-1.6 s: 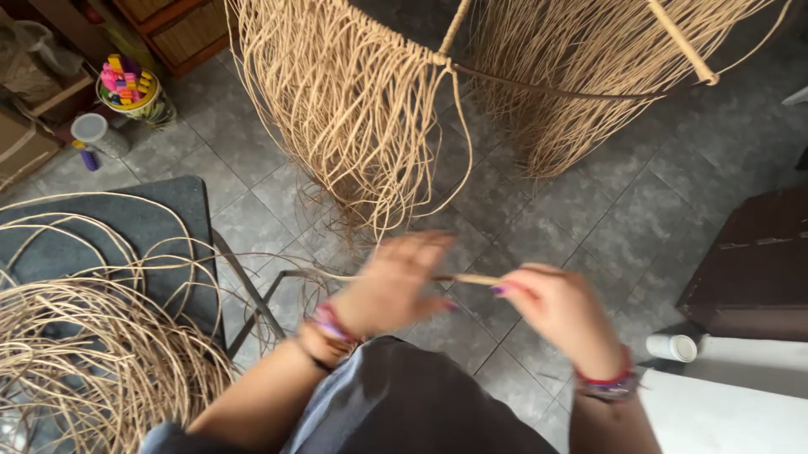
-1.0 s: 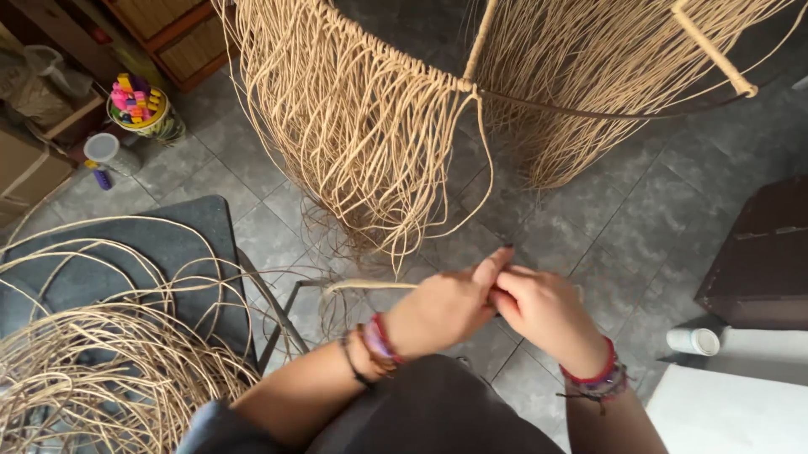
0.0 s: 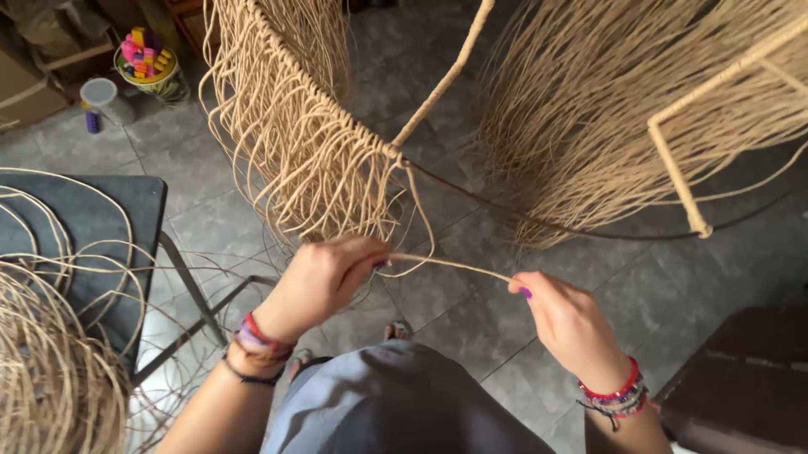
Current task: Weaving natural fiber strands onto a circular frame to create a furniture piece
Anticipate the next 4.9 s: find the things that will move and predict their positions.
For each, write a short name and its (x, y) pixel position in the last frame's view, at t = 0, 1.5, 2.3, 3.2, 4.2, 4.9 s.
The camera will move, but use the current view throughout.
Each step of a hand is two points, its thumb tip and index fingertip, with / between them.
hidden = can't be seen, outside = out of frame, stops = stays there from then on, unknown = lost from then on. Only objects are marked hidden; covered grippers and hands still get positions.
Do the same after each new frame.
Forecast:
tan fiber strand: (454, 265) (508, 231) (480, 253) (468, 220) (461, 234) (460, 223)
left hand: (379, 258)/(390, 257) (510, 229)/(499, 232) (410, 228)/(403, 242) (458, 211)/(462, 207) (428, 211)/(451, 189) (396, 195)/(409, 180)
right hand: (534, 294)/(516, 288) (495, 255)/(509, 273) (492, 246)/(478, 248) (500, 232)/(481, 242) (459, 240)/(444, 243) (455, 238)/(443, 236)

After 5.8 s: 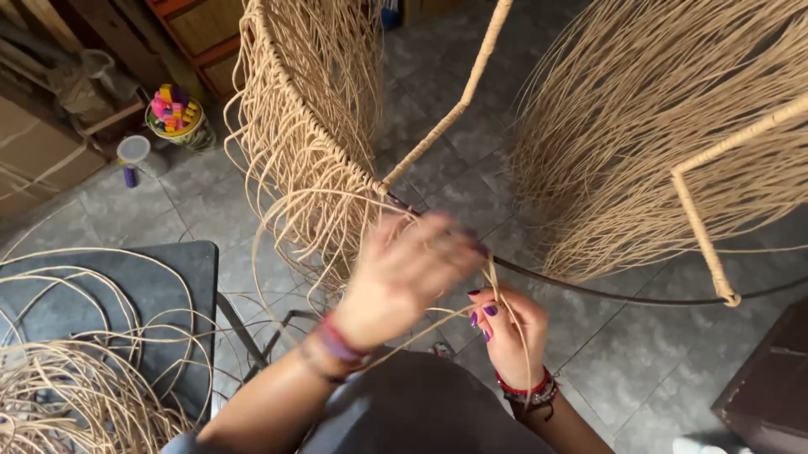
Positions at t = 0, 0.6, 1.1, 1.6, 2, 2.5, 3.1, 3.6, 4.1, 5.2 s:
circular metal frame with fiber fringe: (383, 188) (383, 188) (383, 188) (383, 188) (383, 188) (383, 188) (383, 188) (358, 175) (407, 183) (212, 263)
tan fiber strand: (492, 288) (486, 277) (482, 283) (471, 246) (454, 241) (448, 264) (406, 269) (391, 274) (380, 210) hidden
left hand: (434, 268)/(462, 259) (364, 254)/(402, 244) (487, 287)/(507, 265) (463, 191)/(470, 197) (426, 156)/(434, 196) (399, 124)/(408, 176) (405, 287)/(406, 324) (366, 278)/(368, 318) (378, 248)/(389, 255) (315, 390)/(298, 364)
right hand: (491, 301)/(473, 300) (491, 297)/(476, 293) (498, 290)/(490, 289) (477, 288)/(479, 280) (459, 274)/(446, 292) (454, 283)/(460, 320) (437, 313)/(434, 299) (470, 265)/(478, 261) (521, 260)/(524, 258) (355, 385)/(330, 379)

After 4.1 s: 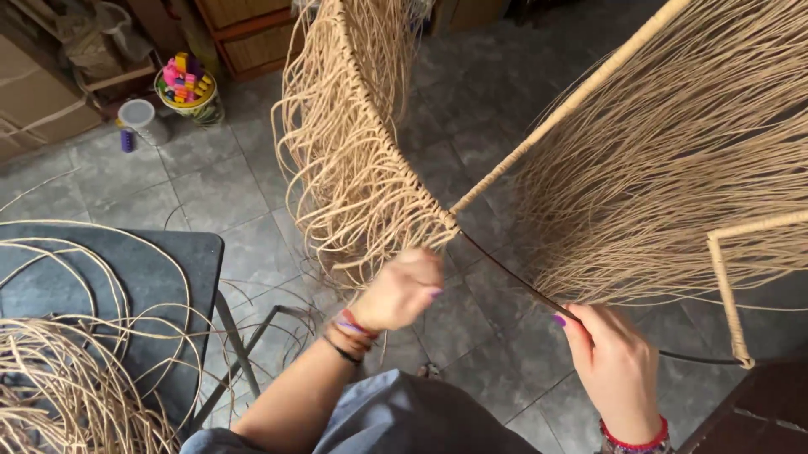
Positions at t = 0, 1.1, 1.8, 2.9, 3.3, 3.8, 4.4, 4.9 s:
circular metal frame with fiber fringe: (452, 214) (257, 277) stops
left hand: (433, 286)/(435, 291) (334, 417)/(322, 389) outside outside/(86, 442) outside (187, 420)/(186, 423) outside outside
right hand: (566, 316)/(568, 314) (391, 426)/(366, 417) outside outside (209, 368)/(243, 365) outside outside outside

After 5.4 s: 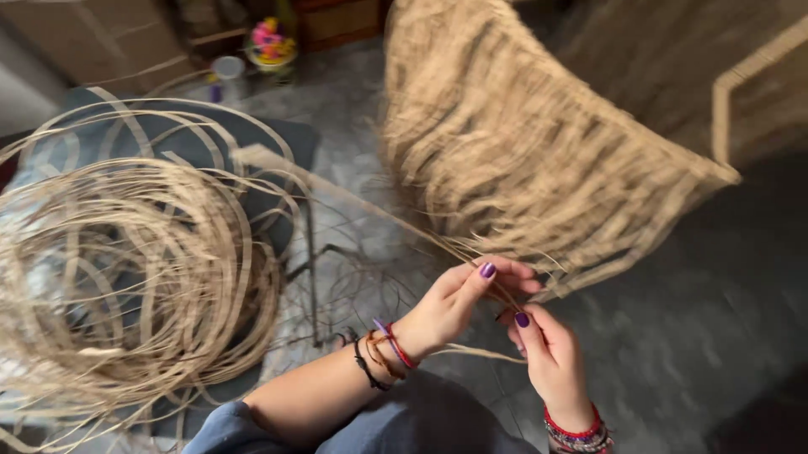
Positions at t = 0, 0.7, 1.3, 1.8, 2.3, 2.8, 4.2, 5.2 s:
circular metal frame with fiber fringe: (682, 158) (682, 158) (682, 158) (682, 158) (703, 181) (685, 173) (725, 171) (725, 171)
tan fiber strand: (480, 271) (730, 411) (732, 348) (788, 307) (803, 292) (800, 276) (780, 290) (760, 285)
left hand: (487, 267)/(525, 278) (647, 339)/(646, 372) (781, 302)/(805, 312) outside outside outside/(797, 186) (772, 309)/(763, 296) (723, 296)/(725, 297)
right hand: (518, 316)/(500, 327) (759, 390)/(711, 381) (716, 376)/(719, 409) (774, 332)/(740, 318) outside outside (793, 286)/(798, 293) (793, 282)/(782, 290)

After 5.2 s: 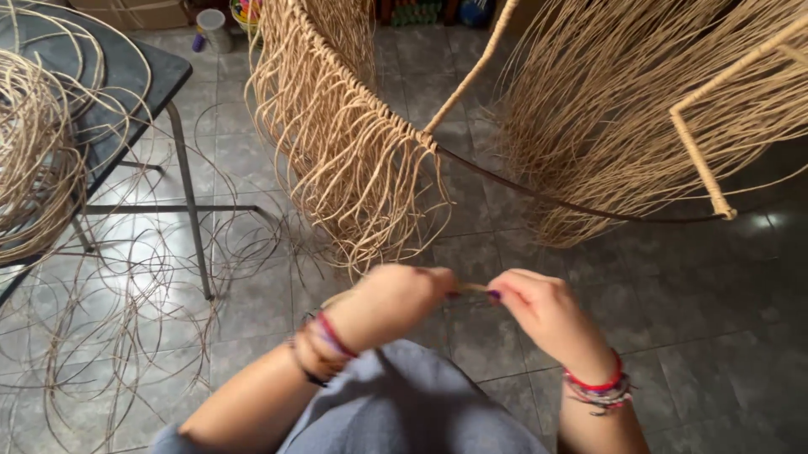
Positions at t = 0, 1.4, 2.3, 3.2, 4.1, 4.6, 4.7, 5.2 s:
tan fiber strand: (472, 289) (462, 267) (522, 163) (488, 189) (476, 204) (483, 213) (479, 216) (480, 208)
left hand: (435, 293)/(438, 295) (419, 243)/(414, 269) (444, 234)/(466, 215) (480, 206)/(489, 210) (452, 215)/(440, 213) (454, 174)/(473, 160) (420, 165)/(442, 155) (381, 154)/(411, 150)
right hand: (500, 291)/(493, 299) (496, 288)/(498, 293) (547, 170)/(542, 146) (483, 232)/(494, 247) (486, 229)/(478, 235) (482, 228)/(472, 232) stops

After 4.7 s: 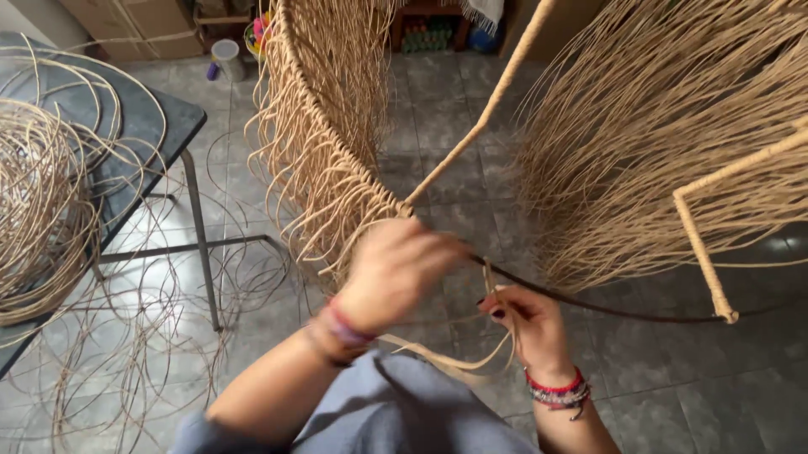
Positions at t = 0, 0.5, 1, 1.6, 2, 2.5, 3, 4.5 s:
circular metal frame with fiber fringe: (407, 208) (407, 208) (407, 208) (407, 208) (407, 208) (407, 208) (407, 208) (340, 188)
tan fiber strand: (495, 300) (496, 293) (498, 292) (490, 294) (482, 297) (451, 294) (438, 269) (353, 264)
left hand: (435, 254)/(457, 243) (394, 249)/(425, 242) (375, 248)/(395, 235) (349, 250)/(356, 235) (360, 247)/(364, 209) (477, 292)/(491, 268) (467, 228)/(462, 230) (340, 269)/(343, 301)
right hand: (491, 307)/(486, 304) (494, 306)/(489, 304) (498, 309)/(493, 306) (494, 305)/(490, 302) (489, 302)/(465, 299) (485, 312)/(489, 291) (454, 306)/(438, 324) (422, 272)/(423, 264)

